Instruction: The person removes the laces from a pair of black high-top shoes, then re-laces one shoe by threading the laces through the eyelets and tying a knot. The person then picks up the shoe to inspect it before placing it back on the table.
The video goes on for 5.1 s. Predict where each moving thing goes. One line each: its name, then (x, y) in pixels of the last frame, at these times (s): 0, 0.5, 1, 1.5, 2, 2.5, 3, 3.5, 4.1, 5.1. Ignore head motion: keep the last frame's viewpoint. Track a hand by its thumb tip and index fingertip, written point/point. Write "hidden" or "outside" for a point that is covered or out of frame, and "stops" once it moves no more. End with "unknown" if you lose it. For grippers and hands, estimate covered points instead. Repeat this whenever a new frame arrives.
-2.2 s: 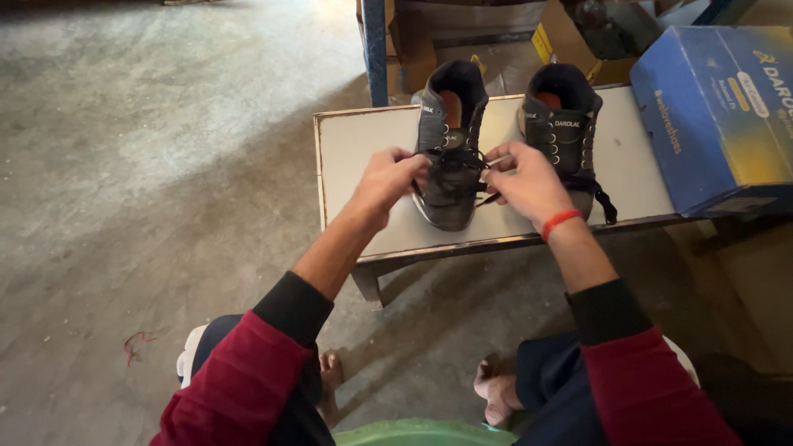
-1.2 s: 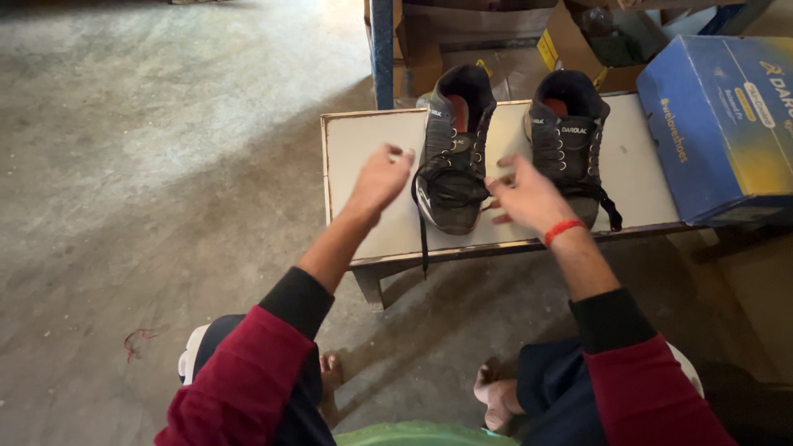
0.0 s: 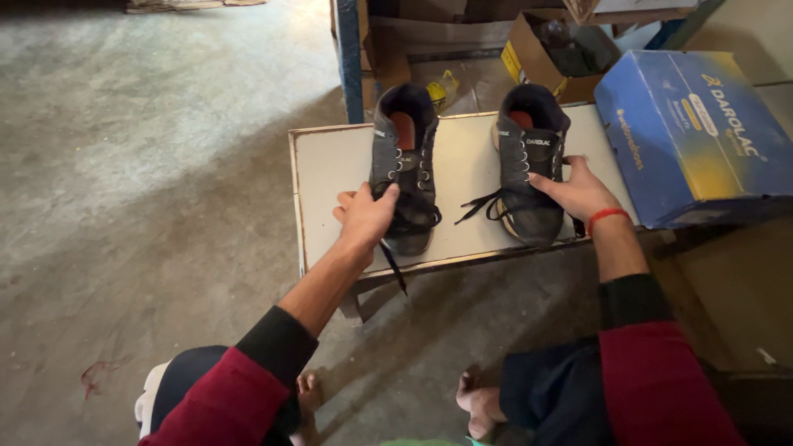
black high-top shoe: (532, 164) (470, 179) (476, 178) (472, 168) (472, 173) (478, 173) (478, 173) (478, 173) (478, 173) (471, 169)
left hand: (395, 189)/(377, 191) (402, 189)/(377, 178) (405, 192)/(381, 172) (401, 186)/(374, 162) (392, 180)/(364, 161) (303, 94)/(350, 145) (321, 107)/(374, 144) (330, 118)/(371, 144) (341, 133)/(351, 140) (353, 152)/(359, 168)
right hand: (531, 180)/(570, 161) (472, 196)/(509, 170) (486, 181)/(515, 171) (473, 176)/(506, 169) (471, 185)/(501, 176) (629, 100)/(574, 160) (590, 123)/(526, 169) (576, 126)/(519, 169) (529, 161)/(533, 152) (483, 174)/(487, 160)

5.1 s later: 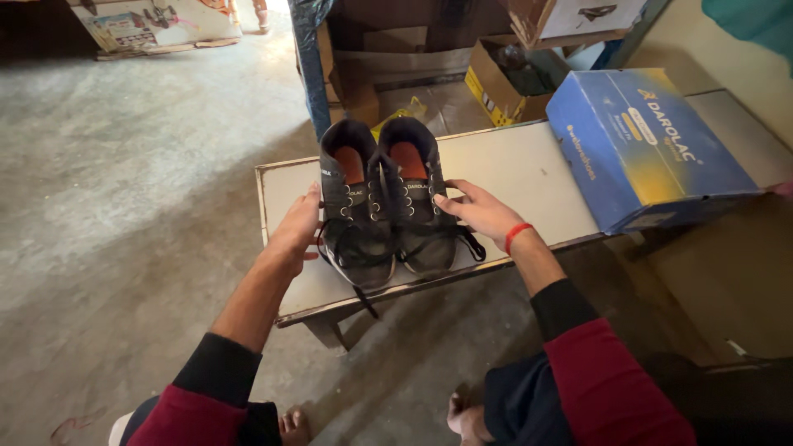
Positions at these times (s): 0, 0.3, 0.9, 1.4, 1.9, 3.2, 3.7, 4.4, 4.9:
blue Darolac shoebox: (644, 146) (644, 146) (644, 146) (645, 150) (612, 148) (582, 177) (586, 160) (570, 162) (557, 161)
left hand: (314, 186)/(322, 200) (305, 181)/(319, 199) (387, 184)/(370, 159) (427, 207)/(430, 193) (435, 199)/(438, 189) (477, 225)/(455, 197) (483, 238)/(483, 193) (471, 245)/(479, 200) (470, 245)/(477, 200)
right hand: (437, 199)/(442, 185) (431, 201)/(432, 188) (618, 151)/(667, 185) (663, 177)/(651, 192) (635, 184)/(617, 186) (727, 181)/(710, 166) (694, 113)/(750, 81) (633, 99)/(650, 72) (607, 84)/(600, 61)

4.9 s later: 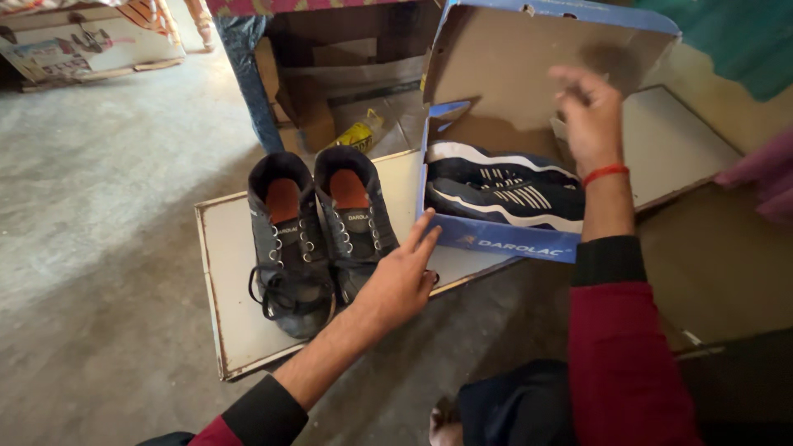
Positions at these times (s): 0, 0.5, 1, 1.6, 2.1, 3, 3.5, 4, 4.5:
blue Darolac shoebox: (514, 186) (525, 190) (516, 191) (512, 205) (510, 207) (509, 209) (498, 222) stops
navy sneaker with white stripes: (508, 203) (508, 203) (508, 203) (507, 207) (507, 207) (500, 209) (439, 238) stops
white sock: hidden hidden hidden hidden hidden hidden (525, 150) (429, 129) (386, 173)
left hand: (432, 278)/(436, 229) (431, 281)/(433, 230) (433, 282)/(436, 238) (434, 283)/(438, 239) (433, 283)/(435, 240) (433, 282)/(437, 243) (429, 242)/(430, 201) (390, 214)/(380, 193) (308, 208)/(310, 182)
right hand: (560, 101)/(552, 79) (569, 128)/(564, 130) (581, 118)/(566, 134) (536, 216)/(565, 186) (535, 229)/(568, 207) (567, 192)/(579, 200) (536, 135)/(531, 121) (498, 107)/(514, 71) (482, 145)/(494, 122)

